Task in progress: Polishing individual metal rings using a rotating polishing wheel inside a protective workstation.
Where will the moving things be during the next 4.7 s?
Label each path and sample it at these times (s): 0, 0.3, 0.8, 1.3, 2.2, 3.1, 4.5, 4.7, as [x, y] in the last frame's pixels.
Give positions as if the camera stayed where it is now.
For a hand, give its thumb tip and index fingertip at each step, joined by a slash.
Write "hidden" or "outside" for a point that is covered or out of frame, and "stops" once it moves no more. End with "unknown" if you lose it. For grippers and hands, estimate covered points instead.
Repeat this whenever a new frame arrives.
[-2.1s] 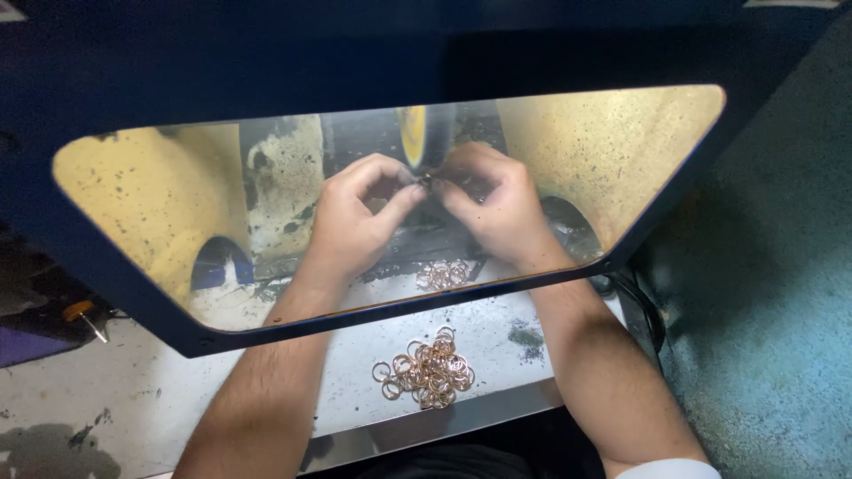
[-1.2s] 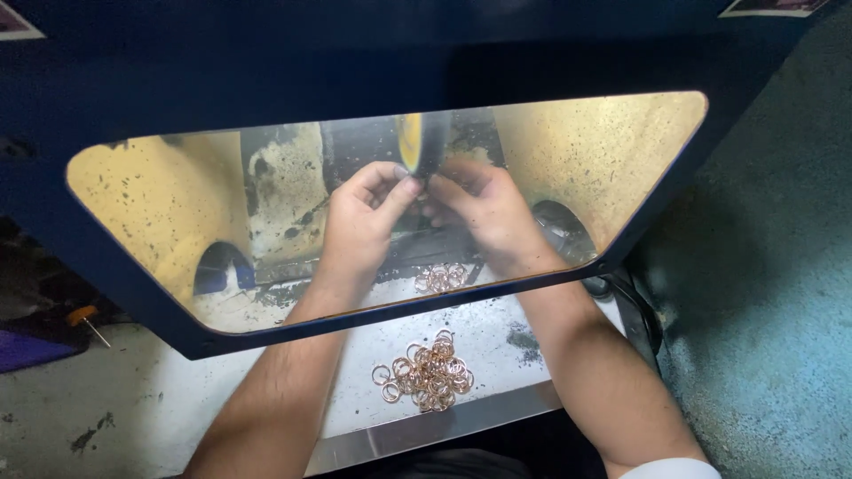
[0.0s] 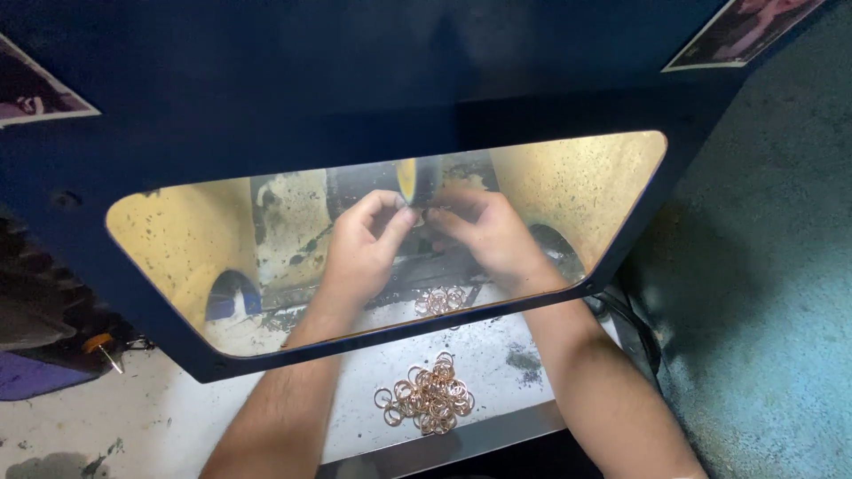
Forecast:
small rose-gold metal ring: [417, 210] [412, 207] [411, 211] [386, 209] [388, 218] [423, 212] [421, 212] [428, 210]
left hand: [410, 208]/[415, 209] [407, 209]/[412, 212] [408, 211]/[410, 219] [389, 216]/[384, 214] [387, 218]/[382, 211] [421, 226]/[421, 217] [400, 221]/[416, 212] [405, 223]/[421, 214]
right hand: [422, 212]/[413, 203] [412, 213]/[407, 205] [411, 215]/[407, 208] [407, 246]/[412, 214] [407, 245]/[412, 222] [419, 212]/[425, 205] [420, 219]/[428, 206] [426, 215]/[434, 208]

